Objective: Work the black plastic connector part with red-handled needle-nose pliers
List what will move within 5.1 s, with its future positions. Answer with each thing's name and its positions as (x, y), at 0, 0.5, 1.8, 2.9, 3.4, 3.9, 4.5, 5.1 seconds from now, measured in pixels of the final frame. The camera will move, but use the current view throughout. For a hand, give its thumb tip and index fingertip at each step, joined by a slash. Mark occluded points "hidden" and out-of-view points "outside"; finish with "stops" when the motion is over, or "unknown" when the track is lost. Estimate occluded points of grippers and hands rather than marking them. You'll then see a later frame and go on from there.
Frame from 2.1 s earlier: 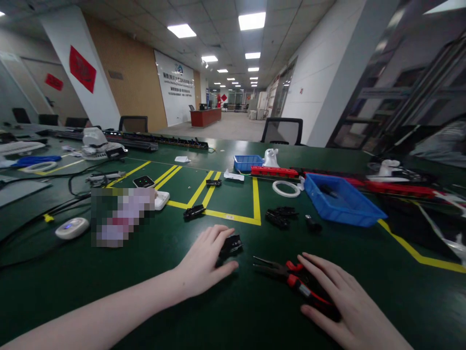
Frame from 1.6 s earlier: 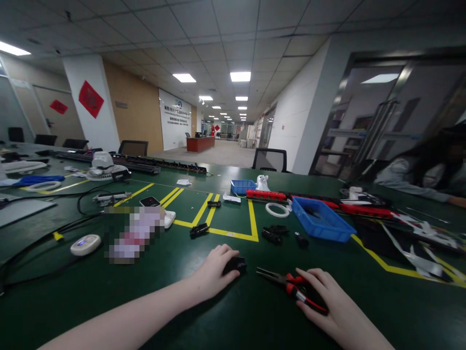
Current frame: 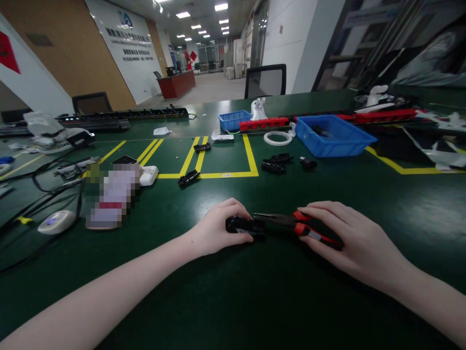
red-handled needle-nose pliers: (299, 224) (299, 230) (301, 229) (314, 223) (311, 228) (307, 229) stops
left hand: (251, 238)/(252, 222) (252, 239)/(251, 223) (253, 241)/(253, 223) (244, 222)/(246, 199) (247, 235)/(255, 214) (246, 235)/(257, 215) (247, 235)/(257, 215) (248, 236)/(255, 217)
right hand: (307, 234)/(298, 211) (304, 239)/(294, 216) (299, 238)/(298, 222) (310, 234)/(304, 212) (306, 238)/(298, 218) (303, 240)/(296, 222) stops

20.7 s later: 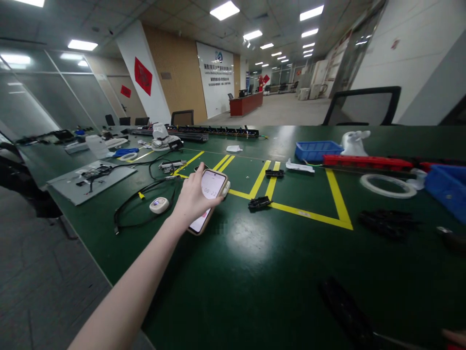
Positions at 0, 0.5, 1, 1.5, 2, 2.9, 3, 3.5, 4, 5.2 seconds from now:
red-handled needle-nose pliers: hidden hidden (444, 328) outside (436, 348) (431, 347) (433, 348) outside outside outside
black plastic connector part: (347, 310) (347, 310) (347, 310) (348, 328) (341, 326) (346, 330) (344, 328) (342, 324) stops
left hand: (221, 197)/(205, 161) (225, 194)/(215, 169) unknown

